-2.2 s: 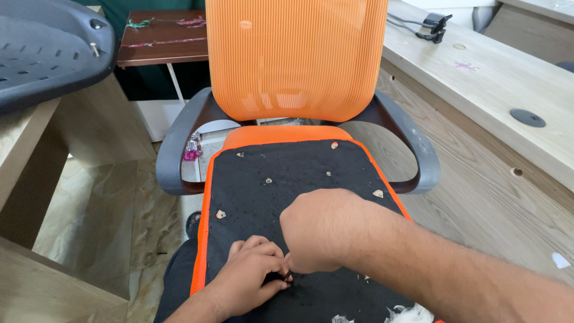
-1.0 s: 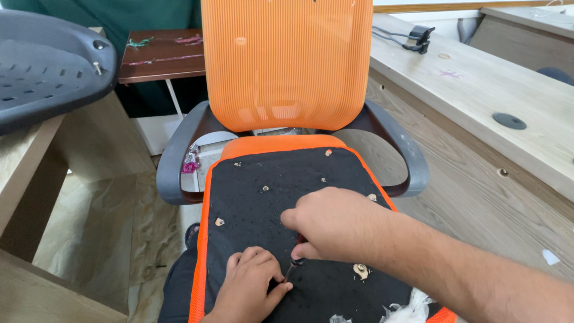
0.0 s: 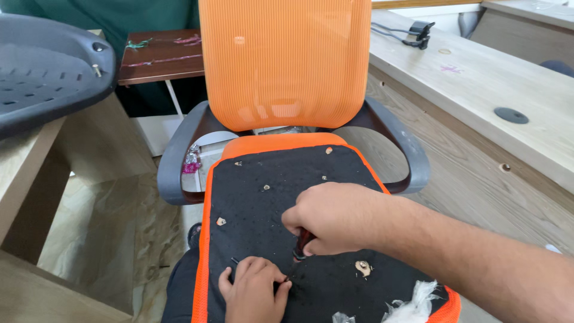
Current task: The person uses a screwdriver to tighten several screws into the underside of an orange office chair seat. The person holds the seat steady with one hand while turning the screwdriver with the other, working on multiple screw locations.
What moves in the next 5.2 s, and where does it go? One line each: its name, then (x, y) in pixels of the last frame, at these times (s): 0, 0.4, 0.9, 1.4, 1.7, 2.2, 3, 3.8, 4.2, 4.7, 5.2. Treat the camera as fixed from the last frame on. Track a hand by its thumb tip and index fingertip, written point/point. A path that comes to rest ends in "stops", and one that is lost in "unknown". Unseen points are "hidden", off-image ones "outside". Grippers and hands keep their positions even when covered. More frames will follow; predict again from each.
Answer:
screwdriver with dark red handle and white cap: (302, 243) (302, 247) (299, 247) (301, 248) (300, 242) (299, 241) (302, 238) (307, 247) (296, 234) (300, 239) (308, 240)
right hand: (309, 257)/(305, 236) (296, 247)/(328, 232) (311, 254)/(291, 240) (296, 242)/(331, 228) (296, 254)/(312, 233) (282, 227)/(312, 222) (285, 203)/(303, 210) (322, 217)/(301, 247) (316, 196)/(287, 226) (332, 197)/(288, 245) (322, 217)/(299, 247)

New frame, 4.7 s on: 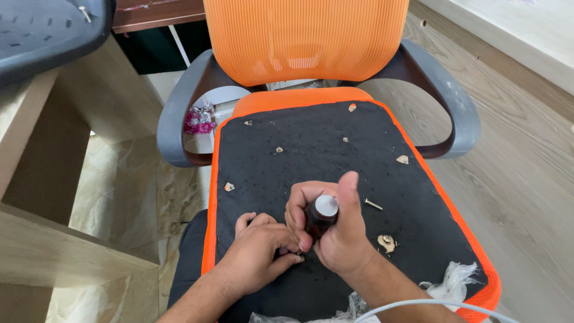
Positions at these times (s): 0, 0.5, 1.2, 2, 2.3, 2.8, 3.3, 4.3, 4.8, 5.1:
screwdriver with dark red handle and white cap: (319, 220) (328, 221) (327, 213) (313, 211) (323, 213) (325, 221) (324, 210) (310, 222) (332, 224) (324, 220)
right hand: (360, 172)/(305, 225) (346, 197)/(318, 227) (361, 184)/(319, 205) (344, 182)/(308, 209) (372, 179)/(308, 218) (365, 174)/(312, 221) (367, 183)/(312, 200) (350, 190)/(300, 232) (381, 199)/(314, 232) (370, 195)/(313, 239)

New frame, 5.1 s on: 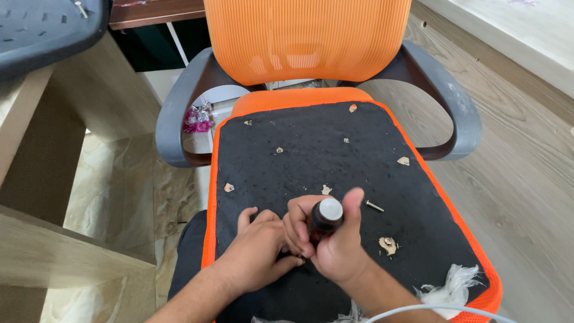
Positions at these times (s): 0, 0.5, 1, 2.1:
screwdriver with dark red handle and white cap: (323, 222) (341, 220) (318, 215) (327, 222)
right hand: (370, 196)/(311, 240) (349, 204)/(325, 214) (297, 222)/(304, 241) (298, 223)/(306, 245)

